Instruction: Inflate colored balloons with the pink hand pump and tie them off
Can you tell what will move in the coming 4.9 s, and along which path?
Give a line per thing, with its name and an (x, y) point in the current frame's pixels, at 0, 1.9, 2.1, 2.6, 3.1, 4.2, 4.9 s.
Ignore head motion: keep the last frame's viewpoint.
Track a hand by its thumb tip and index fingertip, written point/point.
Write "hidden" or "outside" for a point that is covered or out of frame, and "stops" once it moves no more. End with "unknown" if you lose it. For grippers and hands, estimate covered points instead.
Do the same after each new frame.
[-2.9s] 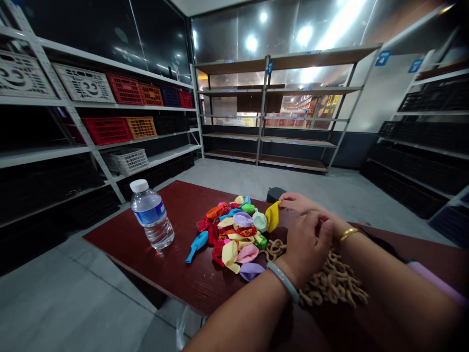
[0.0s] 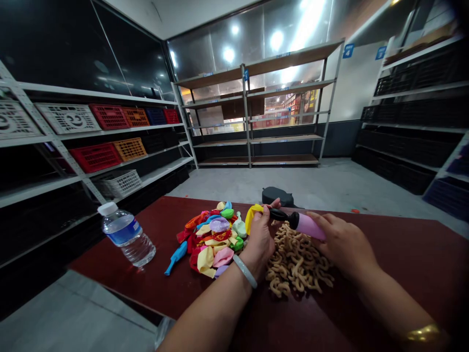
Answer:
yellow balloon: (253, 215) (225, 211) (202, 216) (209, 212) (189, 208) (187, 211) (214, 218)
pink hand pump: (314, 228) (303, 241) (305, 236) (305, 237) (313, 234) (321, 237) (308, 245)
left hand: (268, 206)/(271, 207) (253, 204)/(265, 221) (230, 198)/(243, 216) (237, 200)/(251, 218) (223, 195)/(235, 213) (220, 194)/(231, 211) (248, 202)/(259, 221)
right hand: (315, 233)/(310, 214) (304, 245)/(296, 222) (303, 242)/(300, 221) (306, 243)/(299, 222) (310, 238)/(303, 217) (311, 238)/(305, 218) (297, 243)/(289, 223)

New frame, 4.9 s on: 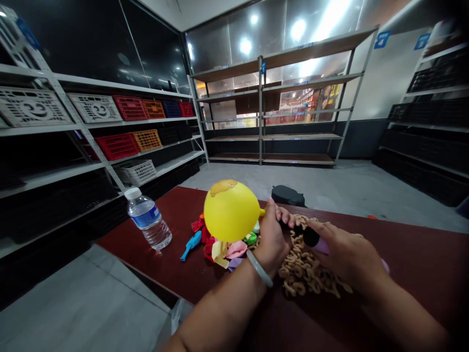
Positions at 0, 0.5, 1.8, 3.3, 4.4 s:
yellow balloon: (232, 210) (226, 208) (235, 223) (210, 211) (208, 205)
pink hand pump: (330, 246) (344, 247) (331, 250) (349, 243) (348, 243)
left hand: (266, 197)/(277, 217) (262, 197)/(270, 213) (280, 205)/(288, 222) (251, 189)/(255, 205) (253, 189)/(260, 207)
right hand: (314, 243)/(307, 222) (325, 243)/(317, 222) (313, 244)/(306, 221) (331, 242)/(325, 219) (329, 242)/(324, 219)

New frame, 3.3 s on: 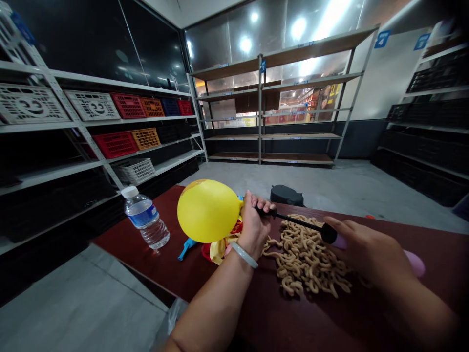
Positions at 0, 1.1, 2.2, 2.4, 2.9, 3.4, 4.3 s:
yellow balloon: (209, 210) (207, 204) (216, 210) (234, 217) (194, 201) (227, 216) (212, 214)
pink hand pump: (348, 243) (348, 243) (342, 247) (336, 249) (346, 243) (335, 247) (344, 246)
left hand: (250, 188)/(255, 205) (253, 188)/(260, 206) (263, 195)/(272, 213) (282, 205)/(293, 224) (246, 185)/(254, 204) (276, 202)/(288, 221) (262, 195)/(272, 213)
right hand: (330, 242)/(324, 219) (329, 242)/(324, 219) (324, 244)/(317, 220) (318, 244)/(313, 220) (329, 242)/(323, 219) (318, 244)/(313, 221) (325, 242)/(319, 220)

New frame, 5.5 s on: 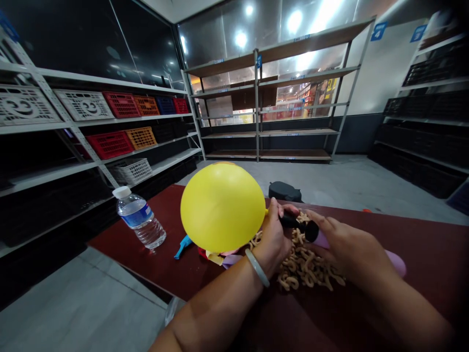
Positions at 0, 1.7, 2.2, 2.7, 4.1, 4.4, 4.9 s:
yellow balloon: (223, 207) (263, 187) (358, 184) (391, 173) (294, 161) (281, 173) (319, 188)
pink hand pump: (332, 242) (424, 264) stops
short piece of tan cord: hidden hidden hidden hidden (344, 211) (343, 209) (332, 209)
left hand: (272, 199)/(281, 215) (309, 214)/(308, 237) (331, 239)/(332, 240) (334, 235)/(336, 247) (279, 194)/(279, 204) (291, 201)/(291, 211) (314, 222)/(315, 226)
right hand: (310, 240)/(308, 212) (334, 222)/(324, 216) unknown

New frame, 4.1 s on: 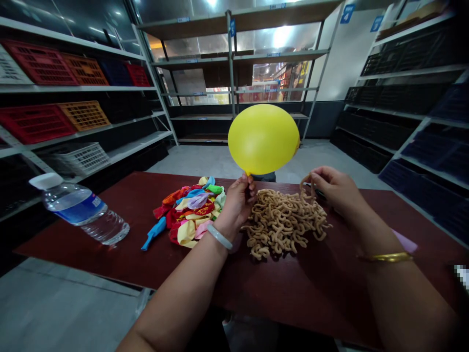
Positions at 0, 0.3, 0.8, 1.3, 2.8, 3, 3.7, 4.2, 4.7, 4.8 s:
yellow balloon: (263, 139) (251, 153) (287, 166) (295, 165) (262, 155) (264, 144) (265, 161) (265, 157) (270, 154) (270, 157)
short piece of tan cord: (307, 186) (305, 183) (296, 184) (288, 179) (269, 188) (269, 192) (270, 199) (279, 195) (272, 195) (273, 196)
left hand: (249, 174)/(250, 184) (261, 180)/(261, 190) (282, 198)/(282, 202) (283, 199)/(280, 210) (264, 182)/(262, 190) (265, 181)/(264, 193) (274, 193)/(274, 202) (278, 190)/(278, 201) stops
right hand: (309, 175)/(307, 180) (309, 169)/(307, 175) (308, 167)/(308, 170) (299, 157)/(297, 161) (281, 185)/(282, 194) (270, 196)/(271, 198) (275, 193)/(276, 191) (281, 190)/(282, 188) stops

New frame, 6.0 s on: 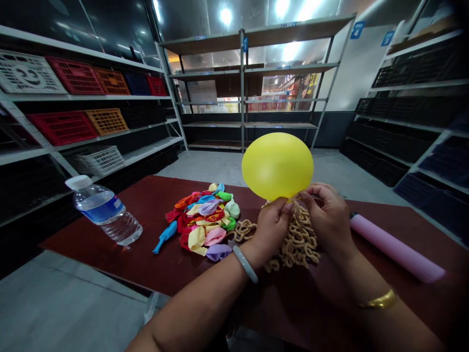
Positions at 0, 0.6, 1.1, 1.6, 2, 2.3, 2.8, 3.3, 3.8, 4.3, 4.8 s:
yellow balloon: (278, 167) (267, 163) hidden hidden hidden hidden hidden hidden hidden hidden hidden
pink hand pump: (383, 241) (383, 241) (383, 241) (383, 241) (383, 241) (383, 241) (383, 241) (329, 190) (299, 210) stops
short piece of tan cord: (292, 200) (275, 193) hidden hidden hidden hidden hidden hidden hidden hidden hidden
pale mint green balloon: (232, 209) (232, 209) (232, 209) (261, 197) (281, 188) (294, 196) (267, 193) (247, 184) (237, 186) (242, 185) (245, 185)
left hand: (292, 204)/(295, 212) (277, 197)/(274, 197) (270, 195)/(274, 191) (251, 185)/(252, 177) (270, 189)/(276, 187) (293, 211)/(295, 206) (271, 191)/(273, 192) (248, 184)/(248, 177) (243, 180)/(245, 176) (254, 181)/(255, 180) (257, 182)/(259, 182)
right hand: (304, 193)/(303, 195) (275, 185)/(277, 193) unknown

